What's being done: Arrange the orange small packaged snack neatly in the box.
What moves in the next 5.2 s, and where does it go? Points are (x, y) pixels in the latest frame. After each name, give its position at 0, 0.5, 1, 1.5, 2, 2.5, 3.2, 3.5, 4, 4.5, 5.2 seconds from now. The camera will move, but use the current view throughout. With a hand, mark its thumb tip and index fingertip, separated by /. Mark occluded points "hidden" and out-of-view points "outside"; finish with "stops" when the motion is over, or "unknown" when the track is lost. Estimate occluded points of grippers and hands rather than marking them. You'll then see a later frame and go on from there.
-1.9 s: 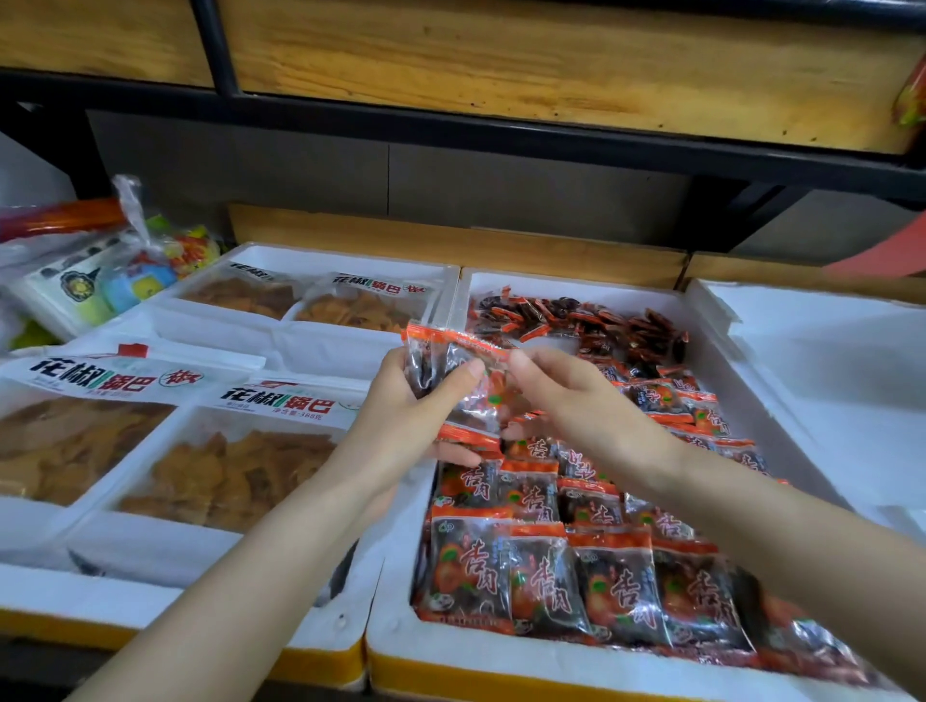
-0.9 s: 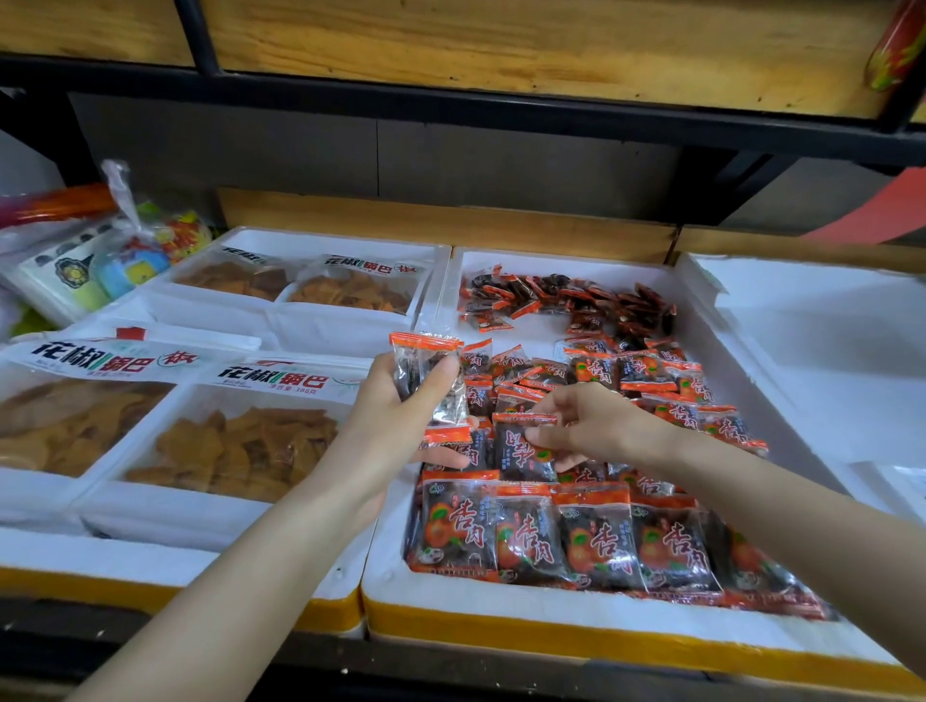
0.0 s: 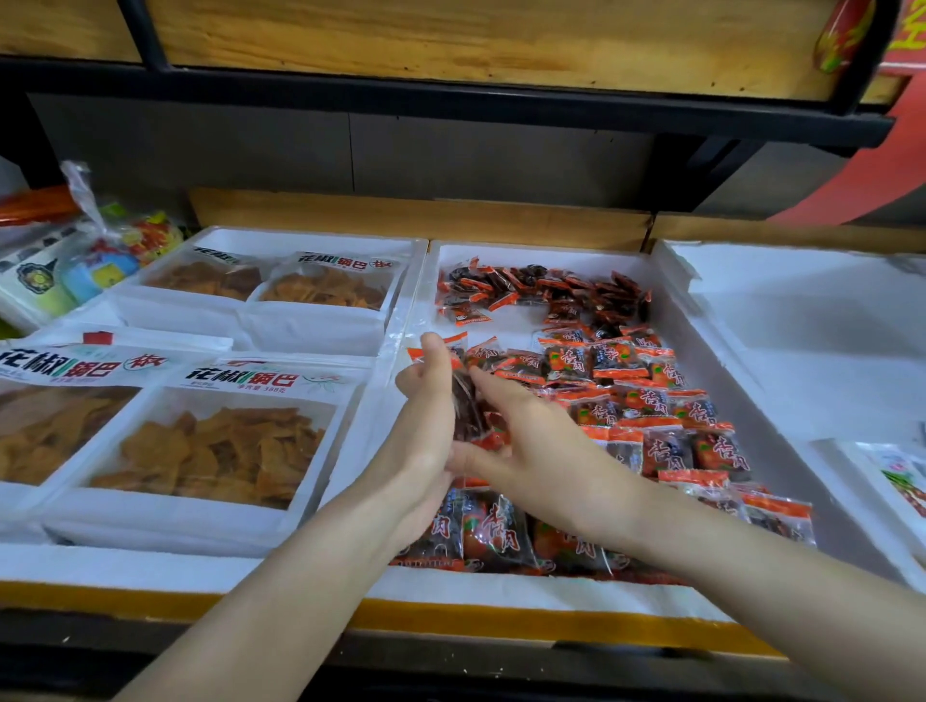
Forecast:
orange snack packet: (467, 405) (528, 399) (556, 436) (546, 440) (565, 448) (565, 448) (565, 448) (565, 448) (565, 448) (565, 448) hidden
orange snack packet: (430, 366) (459, 367) (458, 361) (475, 375) (577, 365) (567, 392) (617, 426) (608, 442) (606, 455) (600, 450) (600, 450)
left hand: (432, 324)/(463, 359) (492, 370)/(488, 340) (475, 347)/(486, 347) (496, 369)/(503, 353) (535, 362)/(542, 361) (581, 395)/(553, 339) (603, 470)/(587, 407) (603, 476)/(583, 407) (607, 474)/(592, 411) (603, 407)/(589, 395) (580, 338)/(560, 312)
right hand: (436, 439)/(449, 370) (527, 381)/(540, 411) (551, 423)/(563, 403) (546, 438)/(551, 398) (582, 381)/(596, 370) (636, 430)/(622, 397) (618, 391)/(625, 403) (604, 399)/(600, 408) (593, 419)/(579, 410) (604, 371)/(586, 357) (623, 353)/(623, 329)

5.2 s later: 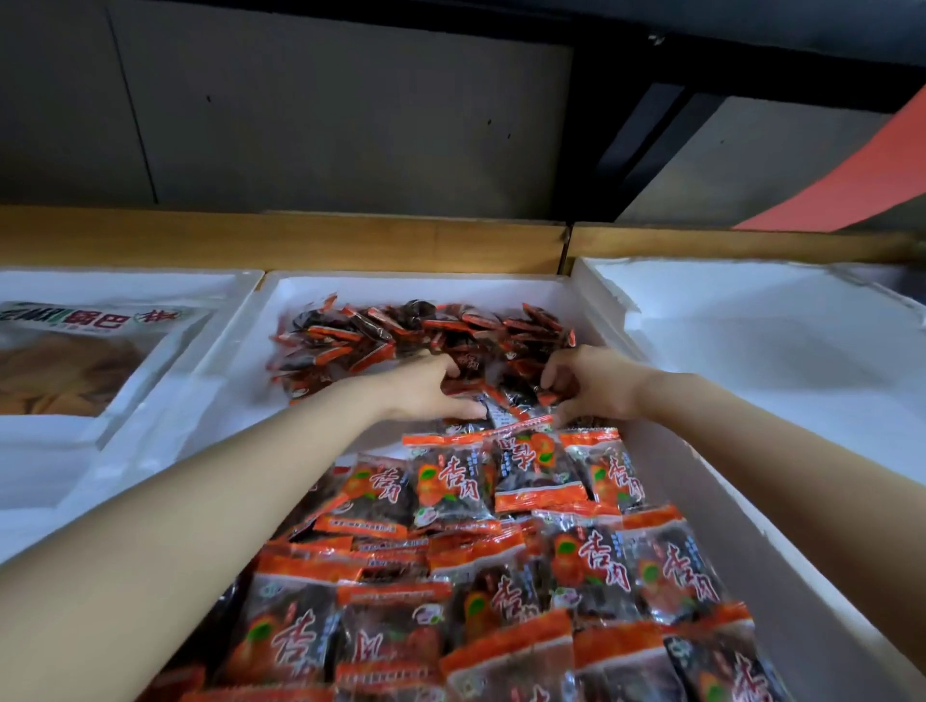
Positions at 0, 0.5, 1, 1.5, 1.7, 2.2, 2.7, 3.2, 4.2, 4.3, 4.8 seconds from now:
orange snack packet: (466, 405) (461, 391) (431, 340) (401, 320) hidden hidden hidden hidden hidden hidden hidden
orange snack packet: (554, 391) (560, 360) (475, 324) (431, 324) (426, 335) (420, 340) (394, 324) (362, 319) (298, 356) (287, 361) (448, 470)
orange snack packet: hidden hidden hidden hidden (550, 377) (451, 319) (436, 323) (418, 319) (369, 323) (368, 330) (602, 471)
orange snack packet: hidden hidden hidden hidden hidden hidden hidden (519, 387) (432, 380) (443, 393) hidden
left hand: (483, 410)/(456, 366) (475, 415)/(450, 359) (455, 295)/(472, 314) (455, 337)/(446, 328) (450, 344)/(437, 333) (446, 316)/(436, 330) (448, 311)/(450, 317) (421, 306)/(408, 304) (399, 343)/(354, 312) (403, 351)/(354, 313) (802, 609)/(507, 381)
right hand: (547, 425)/(544, 386) (533, 325)/(557, 318) (468, 287)/(488, 284) (526, 379)/(531, 367) (537, 401)/(536, 376) (452, 323)/(445, 318) (471, 319)/(469, 280) (512, 415)/(509, 388) (441, 344)/(431, 375) (459, 336)/(445, 395) unknown

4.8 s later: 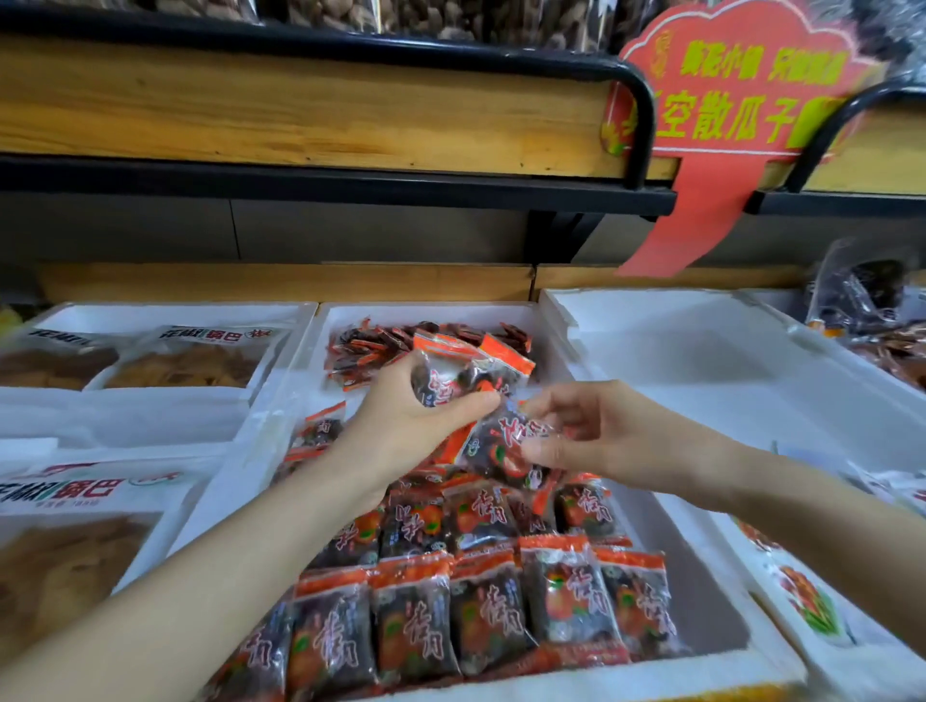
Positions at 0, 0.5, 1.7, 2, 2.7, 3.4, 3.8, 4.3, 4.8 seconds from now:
orange snack packet: hidden hidden hidden hidden (153, 443) (169, 462) (176, 457) (210, 488) (253, 500)
orange snack packet: (440, 373) (418, 397) (380, 455) (406, 474) (171, 463) (195, 474) (204, 470) (250, 491) (284, 442)
orange snack packet: (492, 373) (490, 405) (453, 455) (482, 476) (426, 396) (359, 458) (362, 467) (350, 481) (350, 481)
orange snack packet: (506, 446) (616, 480) (589, 508) (586, 509) stops
left hand: (518, 384)/(466, 351) (496, 385)/(421, 352) (449, 430)/(426, 415) (475, 461)/(470, 439) (232, 425)/(230, 422) (248, 440)/(250, 433) (255, 442)/(260, 430) (267, 443)/(280, 441) (233, 445)/(288, 457)
right hand: (516, 446)/(518, 442) (613, 470)/(632, 494) (570, 471)/(603, 463) (504, 442)/(504, 437) (423, 387)/(443, 369) (370, 432)/(378, 437) (371, 446)/(383, 454) (291, 422)/(287, 439) (308, 429)/(311, 436)

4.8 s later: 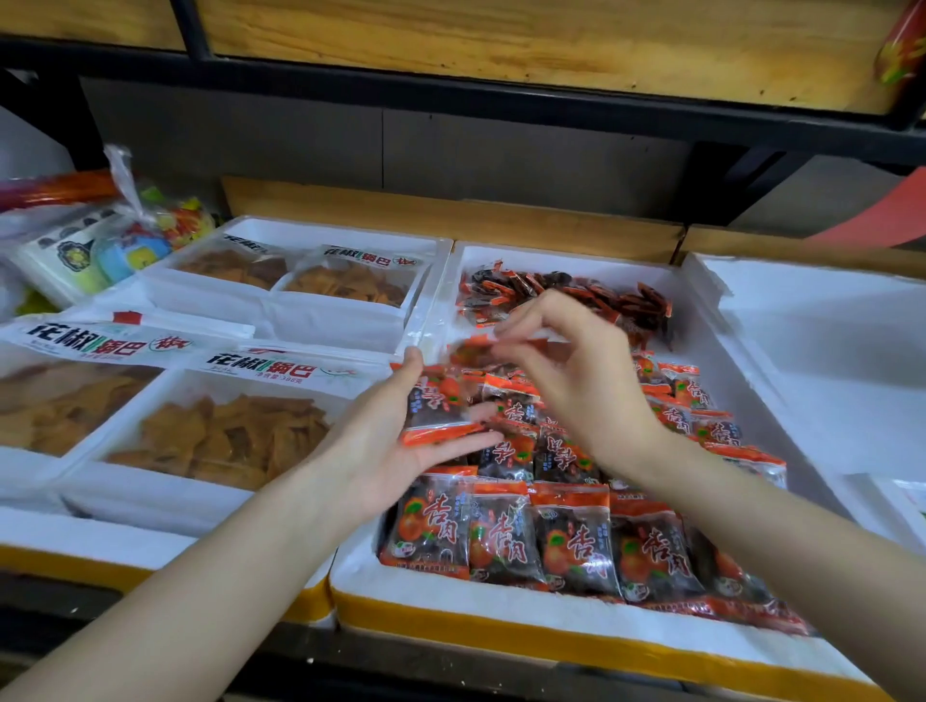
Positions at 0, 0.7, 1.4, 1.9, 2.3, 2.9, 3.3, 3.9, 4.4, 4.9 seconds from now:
orange snack packet: (438, 401) (380, 371) (392, 380) (530, 340) (620, 356) (568, 384) (564, 412) stops
orange snack packet: (485, 352) (481, 326) (511, 409) stops
orange snack packet: hidden hidden hidden hidden hidden hidden hidden hidden (583, 325) (584, 305)
left hand: (424, 349)/(464, 371) (385, 329)/(383, 336) (385, 324)/(409, 347) (521, 349)/(518, 333) (591, 345)/(594, 325) (531, 400)/(546, 372) (534, 399)/(547, 371) (541, 330)/(549, 309) (538, 317)/(526, 294) (526, 304)/(528, 298)
right hand: (499, 345)/(504, 351) (488, 311)/(501, 310) (449, 311)/(450, 332) (555, 366)/(559, 348) (614, 335)/(623, 332) (570, 371)/(564, 368) (560, 393)/(558, 395) (582, 316)/(579, 304) (573, 339)/(573, 309) (581, 313)/(572, 307)

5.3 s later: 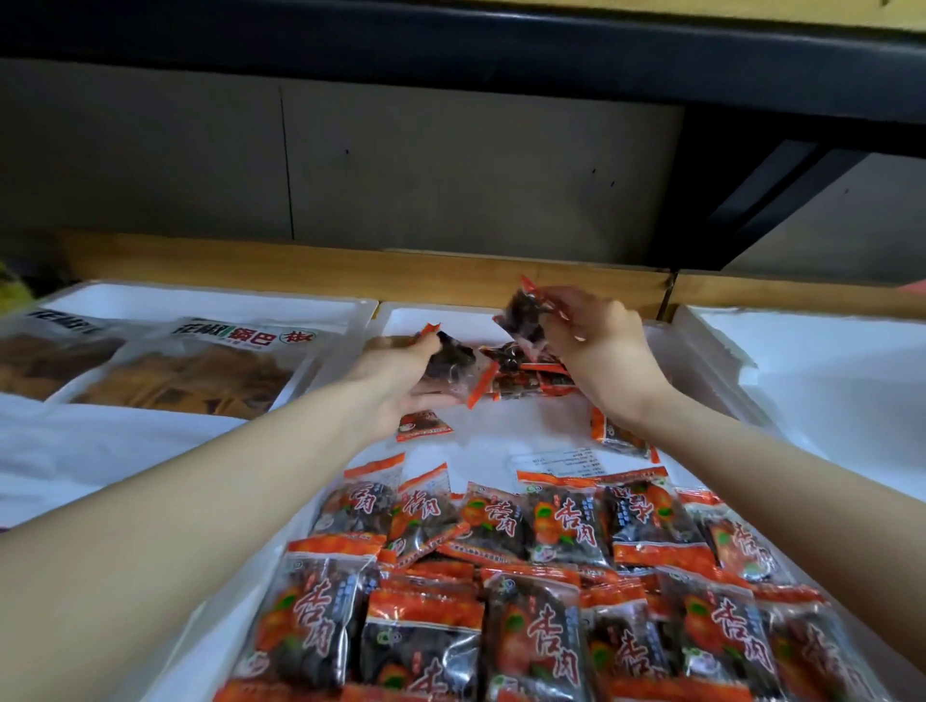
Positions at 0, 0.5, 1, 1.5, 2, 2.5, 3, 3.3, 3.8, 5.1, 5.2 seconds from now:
orange snack packet: (456, 369) (377, 363) (303, 348) (302, 365) (275, 402) (210, 397) (208, 399) (215, 393) (189, 380) (235, 394) (237, 395)
orange snack packet: (527, 318) (390, 339) (339, 338) (342, 360) (313, 421) (293, 434) (294, 441) (301, 435) (278, 425) (319, 450) (317, 451)
orange snack packet: hidden hidden (410, 397) (424, 331) (341, 380) (282, 384) (283, 389) (291, 381) (270, 366) (312, 392) (315, 392)
orange snack packet: hidden hidden hidden (400, 435) (400, 435) (400, 435) (410, 429) (424, 404) (358, 483) (360, 498) (360, 498)
left hand: (438, 339)/(447, 347) (381, 339)/(379, 339) (331, 337)/(325, 334) (328, 338)/(324, 343) (312, 342)/(344, 360) (301, 370)/(280, 362) (299, 375)/(279, 364) (302, 370)/(274, 360) (284, 352)/(261, 347) (325, 386)/(301, 365) (327, 389)/(306, 365)
right hand: (541, 309)/(518, 299) (439, 358)/(420, 296) (395, 403)/(408, 391) (454, 306)/(460, 321) (345, 382)/(348, 355) (409, 403)/(399, 384) (408, 459)/(415, 414) (408, 419)/(430, 382) (340, 449)/(361, 472) (421, 493)/(427, 490) (427, 489)/(428, 474)

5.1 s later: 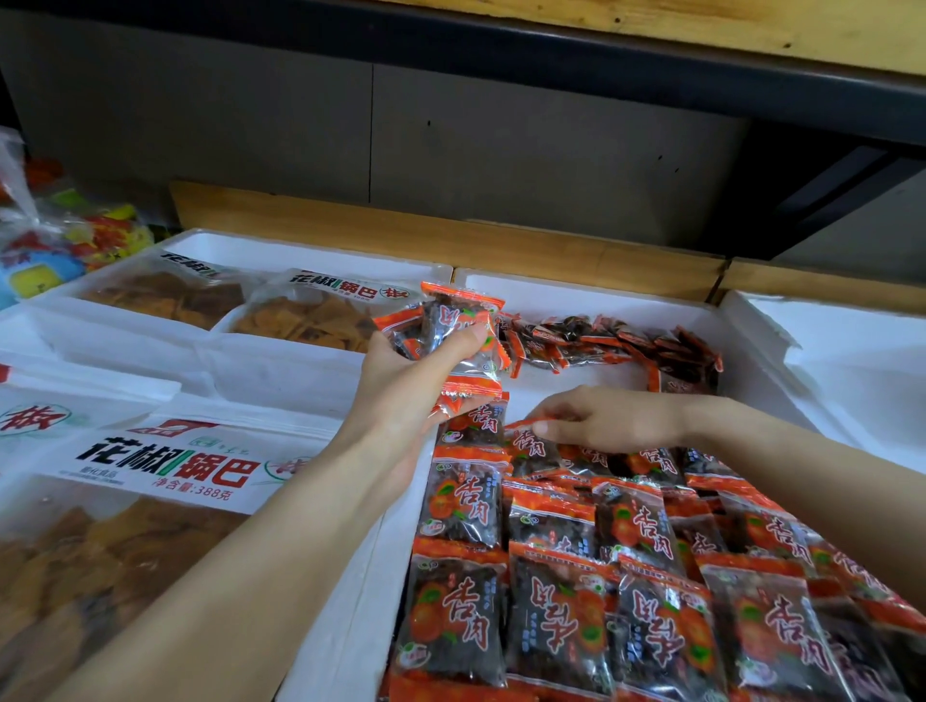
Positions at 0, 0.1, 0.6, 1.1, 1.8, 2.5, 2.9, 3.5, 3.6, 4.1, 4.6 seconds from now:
orange snack packet: (404, 331) (406, 332) (438, 350) (427, 344) (436, 344) (430, 341) (437, 351) (434, 349) (437, 350) (524, 377) (619, 393)
orange snack packet: (466, 381) (466, 381) (475, 382) (484, 383) (488, 393) (480, 389) (485, 396) (486, 398) (490, 399) (569, 437) (680, 461)
orange snack packet: (463, 334) (465, 335) (498, 362) (557, 343) (564, 369) (542, 434) (540, 442) (537, 432) (538, 430) hidden hidden
left hand: (486, 329)/(444, 313) (488, 331)/(449, 314) (529, 364)/(498, 329) (491, 339)/(474, 328) (522, 344)/(456, 322) (495, 346)/(449, 327) (499, 355)/(458, 338) (498, 351)/(458, 334) (503, 351)/(462, 334) (607, 369)/(555, 353) (687, 429)/(660, 375)
right hand: (528, 426)/(521, 428) (533, 423)/(521, 415) (523, 328)/(511, 332) (573, 328)/(572, 338) (550, 382)/(551, 377) (524, 407)/(535, 426) (524, 398)/(528, 410) (530, 457)/(517, 395) (528, 452)/(519, 386) (578, 431)/(580, 430) (693, 443)/(664, 425)

